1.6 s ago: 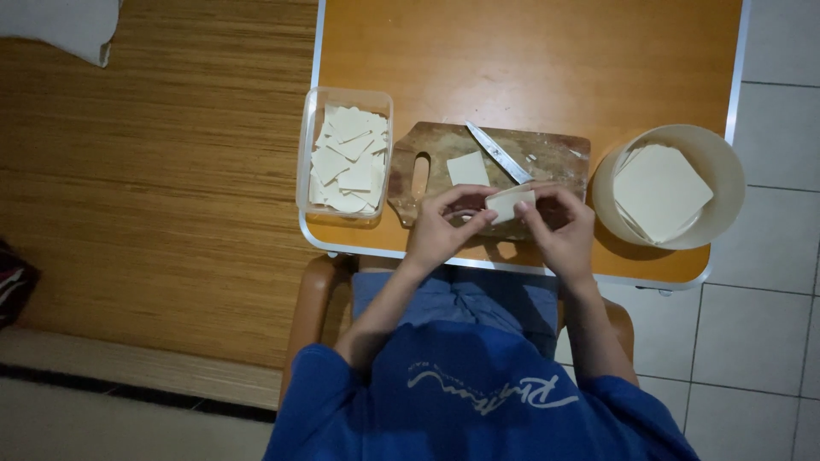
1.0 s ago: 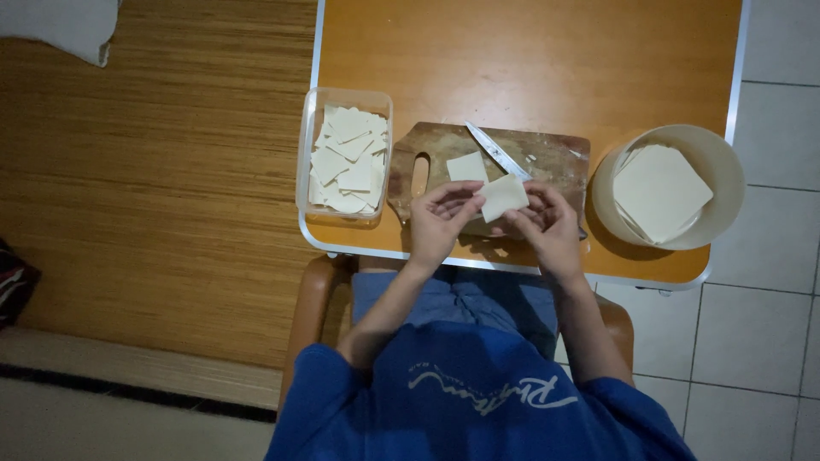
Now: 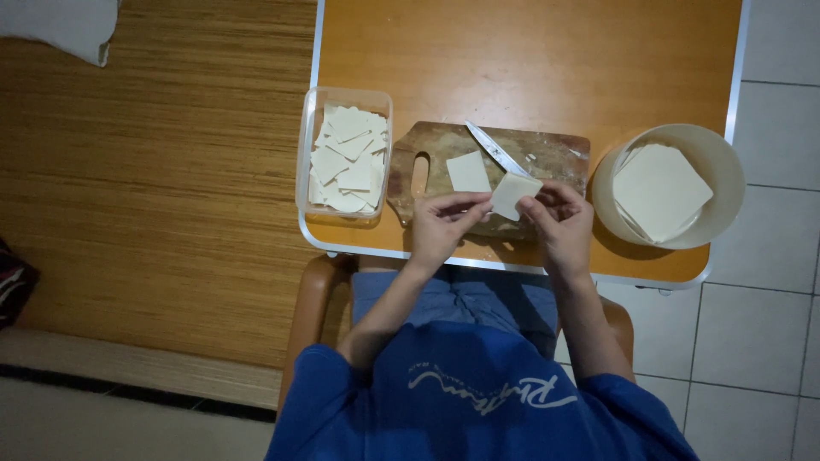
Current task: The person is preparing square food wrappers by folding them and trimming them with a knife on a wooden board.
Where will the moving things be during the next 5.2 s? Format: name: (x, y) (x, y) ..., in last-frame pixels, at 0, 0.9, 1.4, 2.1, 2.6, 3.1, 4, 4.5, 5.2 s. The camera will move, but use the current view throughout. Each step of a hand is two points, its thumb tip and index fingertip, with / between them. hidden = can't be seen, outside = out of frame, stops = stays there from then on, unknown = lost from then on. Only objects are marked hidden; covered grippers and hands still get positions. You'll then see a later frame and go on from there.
folded pale dough wrapper: (514, 195) (511, 195) (509, 199) (514, 205) (477, 180) (468, 176) (488, 182) (488, 180) (500, 174)
black-handled kitchen knife: (515, 168) (515, 168) (515, 168) (515, 168) (515, 168) (542, 154) (551, 149) (553, 159) (542, 184)
left hand: (490, 206)/(489, 191) (487, 203)/(488, 189) (489, 206)/(490, 199) (501, 215)/(497, 202) (459, 180)/(464, 184) (451, 176)/(460, 180) (470, 182)/(472, 178) (472, 182)/(480, 182) (487, 190)/(495, 186)
right hand: (519, 198)/(530, 179) (503, 215)/(517, 191) (509, 216)/(521, 193) (514, 206)/(521, 194) (533, 191)/(556, 172) (545, 189)/(552, 176) (500, 204)/(512, 177) (489, 204)/(520, 167) (491, 197)/(513, 167)

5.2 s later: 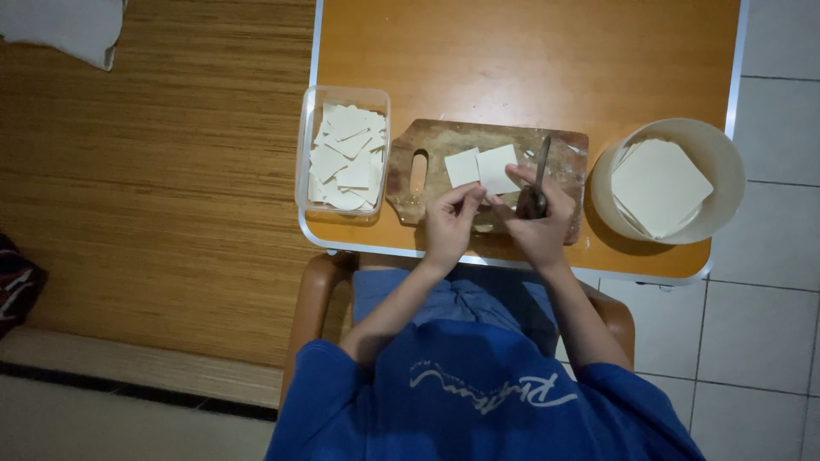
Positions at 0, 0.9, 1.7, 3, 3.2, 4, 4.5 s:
folded pale dough wrapper: (498, 170) (501, 178) (501, 183) (417, 129) (420, 130) (456, 158) (463, 168)
black-handled kitchen knife: (539, 179) (586, 139) (575, 133) (515, 192) stops
left hand: (485, 187)/(494, 183) (481, 189)/(491, 194) (482, 194)/(482, 177) (416, 140)/(416, 141) (418, 140)/(417, 139) (451, 170)/(450, 163) (462, 179)/(457, 182)
right hand: (490, 194)/(511, 163) (512, 183)/(529, 158) (492, 183)/(520, 161) (532, 226)/(536, 199) (526, 227)/(529, 200) (529, 220)/(534, 194) (538, 219)/(542, 195)

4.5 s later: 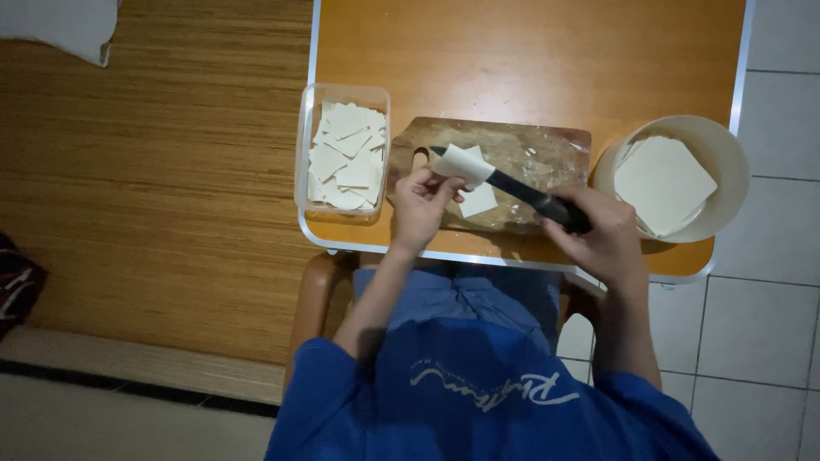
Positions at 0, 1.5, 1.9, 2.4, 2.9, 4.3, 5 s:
folded pale dough wrapper: (464, 166) (478, 184) (464, 178) (467, 179) (470, 182) (491, 194) (467, 189)
black-handled kitchen knife: (519, 190) (528, 200) (530, 202) (530, 201) stops
left hand: (463, 178)/(458, 180) (473, 198)/(474, 196) (470, 192)/(466, 184) (469, 194)/(466, 186) (469, 198)/(465, 178) (491, 207)/(485, 205) (470, 202)/(469, 193)
right hand: (540, 218)/(544, 194) (554, 222)/(558, 198) (565, 224)/(570, 200) (564, 226)/(566, 201) (562, 232)/(571, 202) (560, 226)/(562, 199) (569, 231)/(579, 206)

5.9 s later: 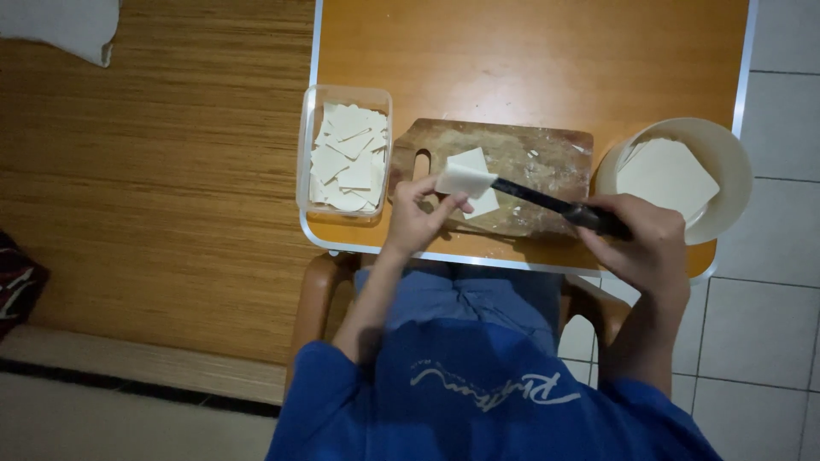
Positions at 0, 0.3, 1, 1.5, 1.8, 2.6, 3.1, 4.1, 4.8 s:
folded pale dough wrapper: (466, 181) (503, 202) (487, 189) (479, 187) (499, 196) (491, 195) (489, 194) (493, 196) (520, 210)
left hand: (467, 197)/(467, 186) (498, 219)/(496, 212) (480, 202)/(482, 208) (471, 203)/(474, 208) (489, 211)/(491, 210) (486, 211)/(486, 207) (487, 211)/(488, 208) (487, 211)/(486, 210) (507, 226)/(502, 216)
right hand: (574, 228)/(585, 203) (561, 224)/(568, 201) (571, 228)/(580, 201) stops

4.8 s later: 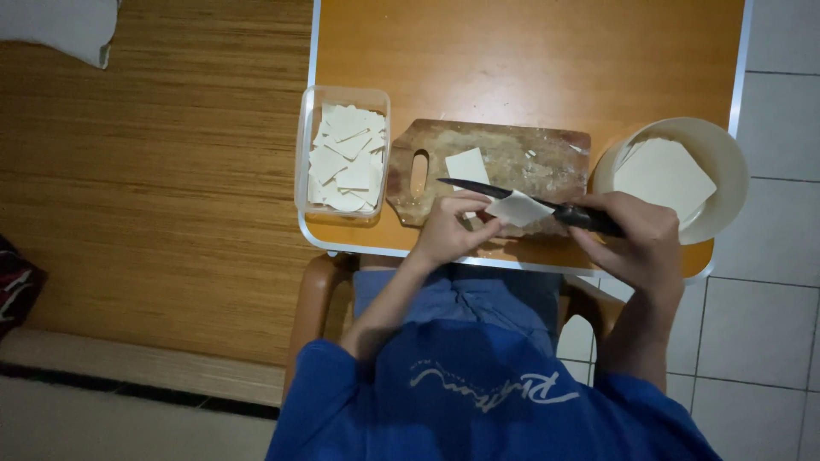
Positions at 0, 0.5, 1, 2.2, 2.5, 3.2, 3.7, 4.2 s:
folded pale dough wrapper: (519, 209) (493, 192) (397, 157) hidden hidden hidden hidden hidden
rectangular pale dough wrapper: (466, 168) (466, 168) (466, 168) (466, 168) (466, 168) (473, 168) (469, 180) (478, 183)
black-handled kitchen knife: (536, 204) (558, 162) (510, 162) (518, 148) (528, 158) stops
left hand: (506, 225)/(501, 215) (480, 209)/(480, 208) (390, 177)/(387, 184) (325, 128)/(316, 127) (342, 142)/(337, 130) (462, 198)/(460, 188) (464, 178)/(448, 166) (467, 182)/(458, 153)
right hand: (566, 229)/(577, 201) (577, 197)/(593, 178) (528, 186)/(545, 171) (527, 185)/(542, 169) (467, 210)/(479, 190) (479, 209)/(476, 198) (476, 208)/(471, 206) (462, 242)/(472, 215)

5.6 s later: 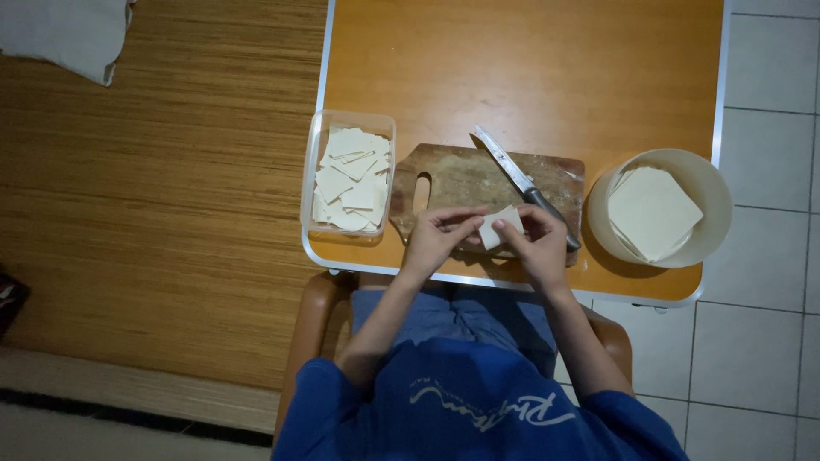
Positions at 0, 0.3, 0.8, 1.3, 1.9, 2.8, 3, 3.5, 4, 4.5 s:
left hand: (484, 220)/(484, 204) (482, 220)/(481, 206) (481, 220)/(477, 207) (481, 226)/(474, 208) (484, 233)/(484, 221) (469, 236)/(478, 233) (475, 228)/(475, 219) (480, 218)/(482, 211) (476, 214)/(475, 203) (485, 217)/(482, 207)
right hand: (497, 220)/(506, 219) (496, 222)/(521, 199) (494, 220)/(506, 203) (490, 224)/(502, 206) (497, 226)/(508, 206) (483, 231)/(494, 215) (486, 224)/(497, 211) (482, 228)/(489, 213) (508, 212)/(502, 209) (499, 223)/(507, 207)

